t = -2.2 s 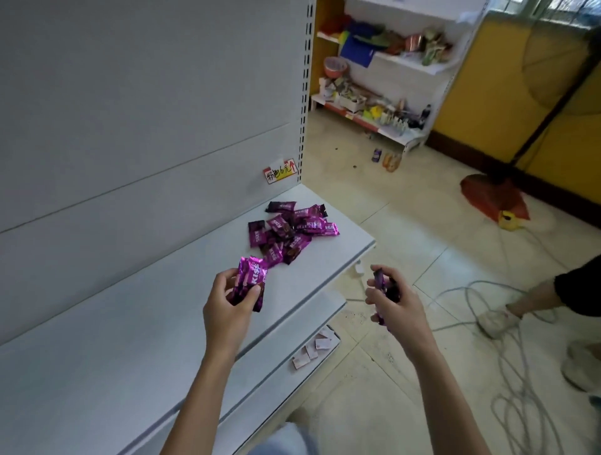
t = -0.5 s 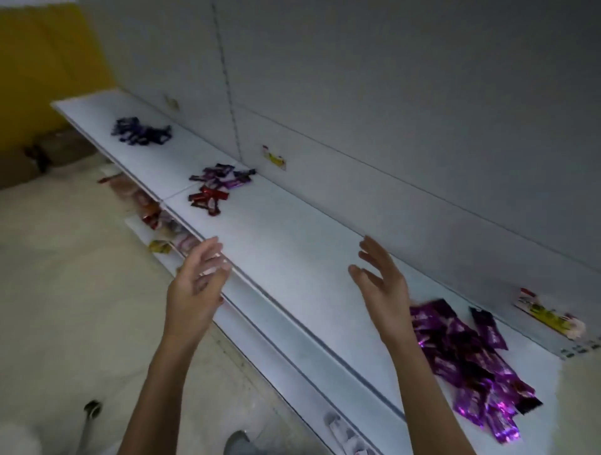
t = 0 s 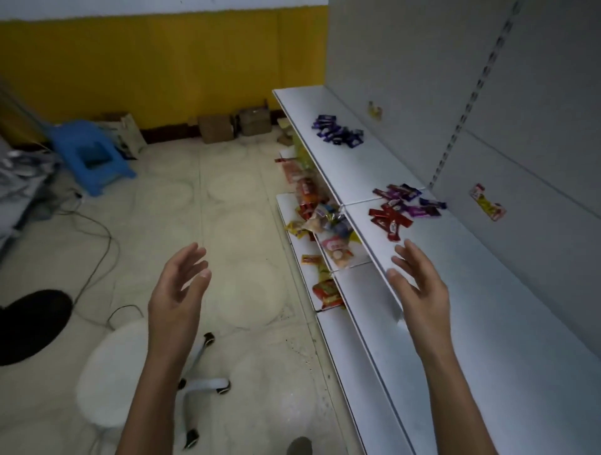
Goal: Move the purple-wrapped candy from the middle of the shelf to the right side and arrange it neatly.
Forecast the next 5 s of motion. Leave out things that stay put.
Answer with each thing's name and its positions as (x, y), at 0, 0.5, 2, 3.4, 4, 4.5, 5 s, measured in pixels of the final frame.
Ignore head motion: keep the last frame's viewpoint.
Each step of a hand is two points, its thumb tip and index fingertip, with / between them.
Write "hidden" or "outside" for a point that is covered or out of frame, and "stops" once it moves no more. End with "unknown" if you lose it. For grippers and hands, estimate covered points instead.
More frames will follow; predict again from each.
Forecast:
purple Choco candy bar: hidden hidden (404, 170) (409, 176) (407, 181) (415, 155) (379, 130)
left hand: (205, 269)/(199, 242) (212, 195)/(208, 176) (370, 167)/(377, 164) (408, 195)/(418, 196) (410, 198)/(423, 194) (415, 173)/(413, 178) (388, 168)/(390, 171)
right hand: (388, 270)/(401, 239) (329, 200)/(339, 178) (409, 204)/(417, 203) (428, 203)/(427, 201) (423, 206)/(442, 212) (430, 204)/(431, 207) (423, 195)/(430, 201)

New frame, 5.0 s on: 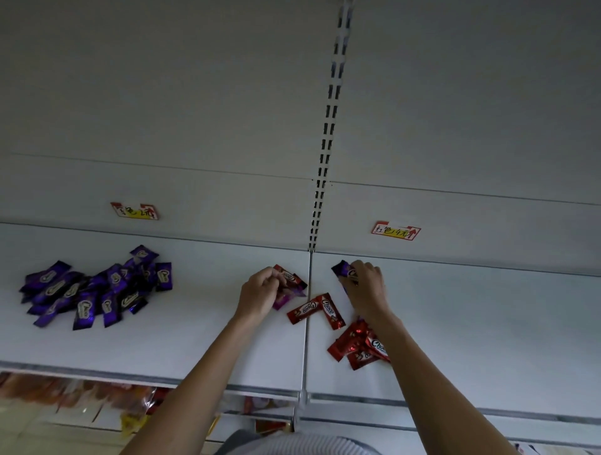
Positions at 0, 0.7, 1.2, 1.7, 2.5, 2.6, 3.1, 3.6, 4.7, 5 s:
purple Choco candy bar: (253, 269) (99, 324) outside outside outside outside hidden hidden hidden hidden
purple Choco candy bars: (345, 271) (294, 277) (43, 354) outside (83, 264) (77, 264) hidden hidden hidden hidden
left hand: (273, 281)/(286, 285) (134, 321)/(134, 325) outside outside (25, 282)/(30, 272) (10, 282)/(19, 270) outside (71, 387)/(89, 361) (272, 283)/(279, 265) (284, 284)/(282, 278)
right hand: (342, 274)/(350, 271) (287, 285)/(283, 269) (60, 349)/(55, 327) (6, 325)/(19, 295) (102, 275)/(115, 254) (99, 274)/(108, 253) (77, 365)/(116, 334) outside (433, 351)/(456, 327) (397, 299)/(408, 289)

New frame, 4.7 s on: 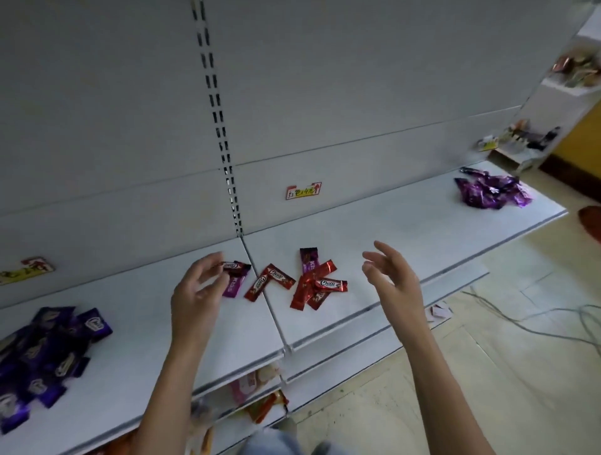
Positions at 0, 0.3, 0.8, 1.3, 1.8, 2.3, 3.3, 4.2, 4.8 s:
magenta KISS candy packet: (235, 283) (235, 283) (233, 286) (225, 262) (251, 269) (402, 254) (501, 207) (497, 182) (500, 181)
magenta KISS candy packet: (309, 261) (309, 261) (305, 255) (305, 231) (378, 256) (563, 299) outside (540, 171) (521, 173)
left hand: (226, 271)/(225, 254) (233, 271)/(228, 268) (242, 284)/(234, 277) (210, 268)/(213, 251) (273, 272)/(256, 253) (411, 249)/(412, 247) (511, 218)/(506, 194) (507, 188)/(498, 184) (504, 186)/(489, 180)
right hand: (364, 262)/(372, 240) (327, 242)/(332, 232) (299, 266)/(311, 254) (311, 221)/(309, 212) (359, 260)/(373, 239) (534, 300)/(557, 281) outside (534, 174)/(532, 170) (515, 174)/(508, 165)

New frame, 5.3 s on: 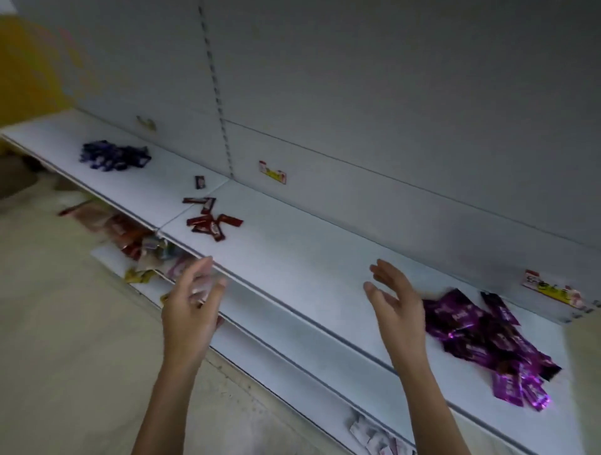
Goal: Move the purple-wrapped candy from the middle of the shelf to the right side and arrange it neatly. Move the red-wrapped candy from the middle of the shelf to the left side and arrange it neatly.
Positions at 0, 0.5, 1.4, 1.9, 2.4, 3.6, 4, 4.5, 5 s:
purple Choco candy bar: hidden hidden hidden hidden (69, 120) (119, 141) (118, 143) (123, 131) (126, 130)
purple Choco candy bar: hidden hidden hidden (121, 143) (121, 143) (131, 138) (134, 141) (138, 138) (138, 136)
left hand: (223, 278)/(216, 256) outside outside outside (51, 118)/(51, 110) (123, 126)/(119, 127) (111, 134)/(124, 139) (109, 134)/(134, 131) (112, 134)/(136, 131)
right hand: (366, 281)/(374, 260) (165, 278)/(169, 250) (44, 154)/(46, 139) (60, 127)/(69, 116) (94, 134)/(98, 124) (135, 139)/(134, 137) (139, 142)/(139, 142) (145, 143)/(143, 138) (147, 140)/(145, 135)

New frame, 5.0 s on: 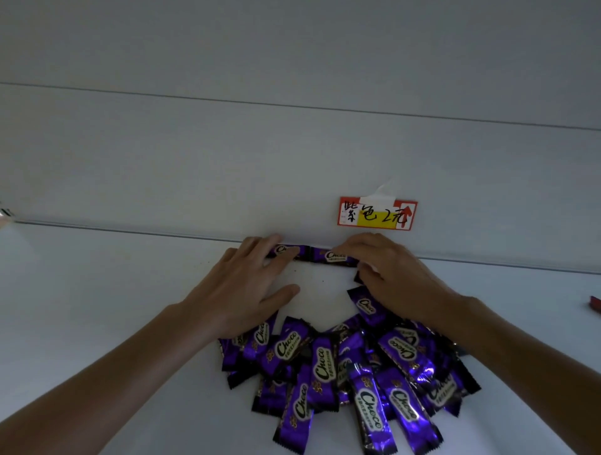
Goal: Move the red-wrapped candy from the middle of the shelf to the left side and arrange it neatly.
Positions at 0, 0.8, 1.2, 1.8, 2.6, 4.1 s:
purple Choco candy bar: (362, 278) (390, 273) (384, 262) (379, 260) (385, 261) (385, 261)
purple Choco candy bar: (366, 305) (366, 305) (366, 305) (366, 305) (443, 275) (447, 279)
purple Choco candy bar: (288, 343) (288, 343) (288, 343) (288, 343) (308, 303) (291, 278)
left hand: (298, 287)/(301, 241) (313, 294)/(308, 278) (337, 289)/(339, 252) (323, 293)/(325, 268) (317, 307)/(325, 287) (296, 292)/(305, 280)
right hand: (359, 258)/(331, 245) (407, 271)/(387, 261) (391, 261)/(380, 252) (375, 269)/(375, 268) (447, 270)/(441, 266) (444, 279)/(433, 267)

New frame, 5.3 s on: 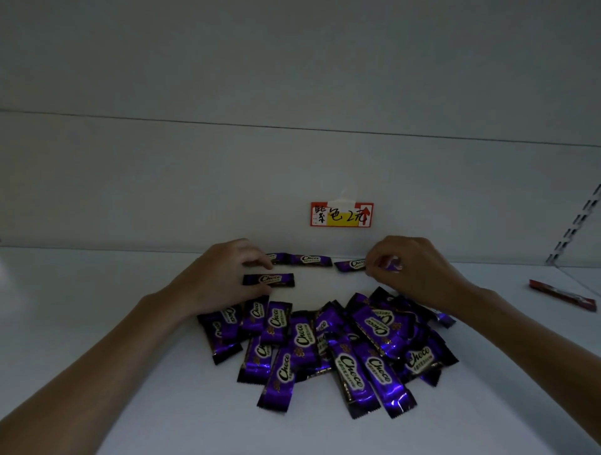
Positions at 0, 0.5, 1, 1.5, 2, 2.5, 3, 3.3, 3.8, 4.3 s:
purple Choco candy bar: hidden (350, 309) (299, 293) (317, 275) stops
left hand: (274, 289)/(276, 268) (262, 282)/(269, 274) (260, 279)/(266, 276) (264, 273)/(272, 268) (264, 273)/(272, 268) (272, 271)/(280, 264) (295, 288)/(310, 282) (294, 290)/(307, 282) (289, 299)/(296, 284) (293, 342)/(300, 317)
right hand: (366, 269)/(365, 269) (322, 336)/(313, 304) (309, 293)/(298, 290) (317, 271)/(311, 270) (318, 265)/(313, 261) (346, 263)/(339, 259) (390, 267)/(383, 262) (377, 264)/(371, 257) (329, 301)/(328, 293) (381, 352)/(390, 333)

